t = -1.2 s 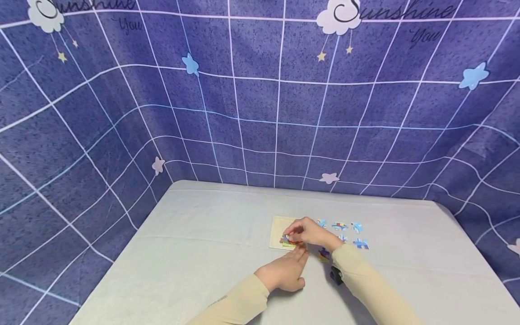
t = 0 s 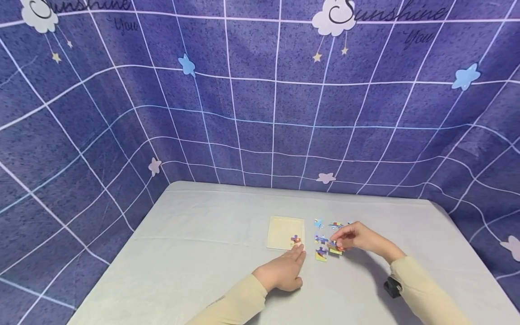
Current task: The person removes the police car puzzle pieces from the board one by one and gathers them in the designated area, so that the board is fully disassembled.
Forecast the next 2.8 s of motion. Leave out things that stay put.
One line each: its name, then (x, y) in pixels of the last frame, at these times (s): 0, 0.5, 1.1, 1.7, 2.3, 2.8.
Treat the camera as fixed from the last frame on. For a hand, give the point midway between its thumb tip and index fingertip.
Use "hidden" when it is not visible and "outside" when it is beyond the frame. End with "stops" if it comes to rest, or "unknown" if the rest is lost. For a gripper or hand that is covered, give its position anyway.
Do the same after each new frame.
purple and yellow puzzle piece: (335, 249) (342, 258) (341, 258) hidden hidden (339, 257)
left hand: (297, 267) (297, 267) (288, 257) (267, 234) unknown
right hand: (330, 243) (337, 255) (333, 252) (293, 239) (293, 240) (298, 232)

